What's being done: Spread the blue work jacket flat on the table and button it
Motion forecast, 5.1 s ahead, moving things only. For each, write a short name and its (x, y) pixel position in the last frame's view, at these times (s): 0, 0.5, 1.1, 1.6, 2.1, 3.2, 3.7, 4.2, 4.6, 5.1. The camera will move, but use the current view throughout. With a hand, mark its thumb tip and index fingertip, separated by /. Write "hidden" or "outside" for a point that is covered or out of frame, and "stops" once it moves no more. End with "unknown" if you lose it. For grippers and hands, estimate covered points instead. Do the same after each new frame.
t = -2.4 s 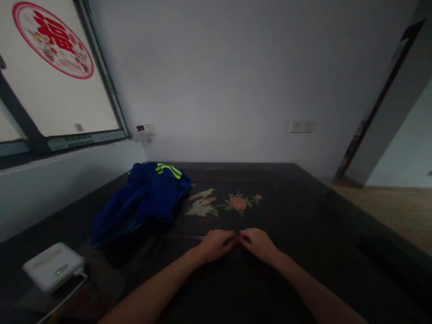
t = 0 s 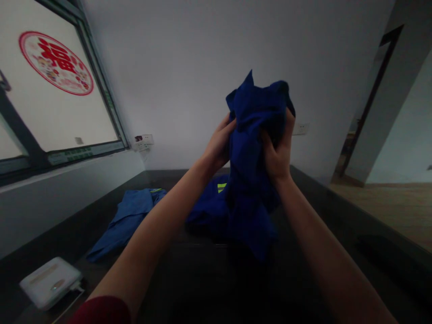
dark blue work jacket with neon stripes: (248, 171) (222, 223) (226, 226) (227, 229) (212, 238) (217, 256) (234, 281) (244, 265) (230, 256) (233, 243)
left hand: (231, 119)/(237, 112) (194, 207)/(194, 198) (204, 191)/(209, 186) (216, 210)/(215, 191) (171, 185)/(172, 182) (194, 222)/(200, 221) (216, 244)/(228, 245) (196, 207)/(204, 204) (180, 195)/(187, 187) (188, 171)/(187, 169)
right hand: (261, 132)/(275, 106) (215, 254)/(210, 224) (261, 209)/(257, 207) (244, 230)/(239, 213) (243, 268)/(229, 252) (271, 237)/(263, 232) unknown

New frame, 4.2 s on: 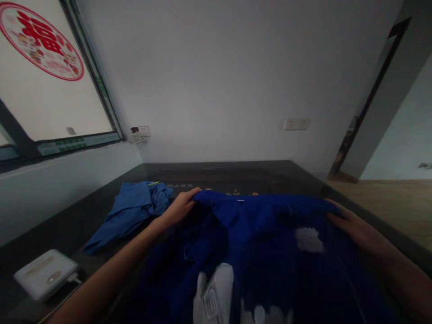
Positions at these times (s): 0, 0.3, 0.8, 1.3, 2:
dark blue work jacket with neon stripes: (246, 257) (233, 248) (233, 235) (234, 246) (235, 249)
left hand: (196, 200)/(205, 197) (181, 187)/(188, 179) (188, 164)/(186, 161) (201, 185)/(201, 177) (153, 230)/(151, 227)

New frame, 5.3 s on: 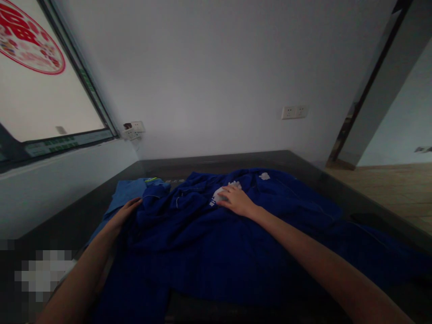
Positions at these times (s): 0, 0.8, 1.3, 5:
dark blue work jacket with neon stripes: (233, 236) (237, 238) (232, 240) (242, 237)
left hand: (144, 200)/(143, 198) (207, 246)/(228, 240) (222, 310)/(248, 305) (144, 191)/(150, 183)
right hand: (216, 204)/(217, 197) (222, 199)/(215, 197) (202, 214)/(203, 201) (257, 234)/(250, 227)

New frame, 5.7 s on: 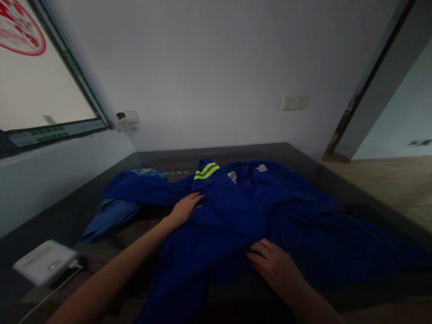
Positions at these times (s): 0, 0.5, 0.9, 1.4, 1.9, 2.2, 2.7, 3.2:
dark blue work jacket with neon stripes: (243, 223) (234, 235) (233, 232) (235, 231) (230, 228) (232, 230) (238, 231) (236, 230)
left hand: (202, 206)/(205, 197) (184, 195)/(192, 191) (204, 182)/(208, 179) (222, 187)/(219, 178) (217, 181)/(216, 182) (226, 177)/(227, 177) (235, 195)/(236, 189) (232, 187)/(234, 181)
right hand: (254, 259)/(244, 256) (277, 316)/outside unknown

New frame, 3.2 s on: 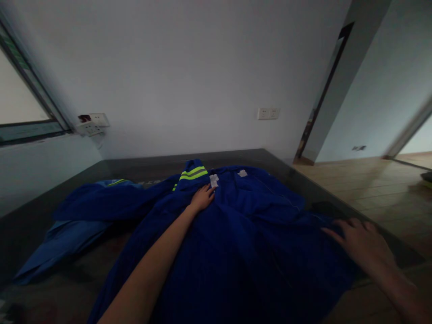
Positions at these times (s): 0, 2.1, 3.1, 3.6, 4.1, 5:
dark blue work jacket with neon stripes: (219, 238) (224, 244) (209, 237) stops
left hand: (215, 194)/(216, 187) (225, 225)/(232, 220) (234, 183)/(233, 185) (219, 175)/(222, 178) (207, 182)/(209, 186) (211, 184)/(211, 185)

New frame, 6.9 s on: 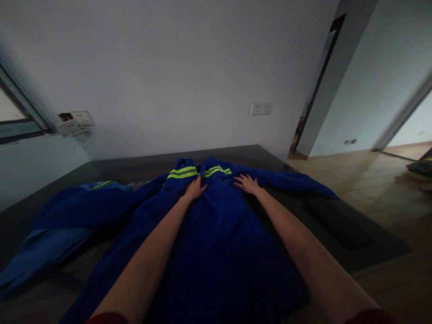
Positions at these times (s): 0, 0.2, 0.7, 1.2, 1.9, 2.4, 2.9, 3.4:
dark blue work jacket with neon stripes: (203, 232) (204, 232) (198, 232) (198, 231) (195, 241) (195, 243) (197, 242) (199, 243)
left hand: (207, 185)/(203, 178) (189, 177)/(190, 174) (146, 191)/(147, 186) (133, 178)/(133, 169) outside (105, 310)/(101, 299) (109, 287)/(113, 269) outside/(86, 303)
right hand: (234, 184)/(234, 178) (238, 185)/(237, 180) (232, 185)/(232, 179) (243, 181)/(241, 178) (293, 305)/(270, 255) (298, 280)/(280, 246) (324, 255)/(309, 226) (339, 283)/(315, 256)

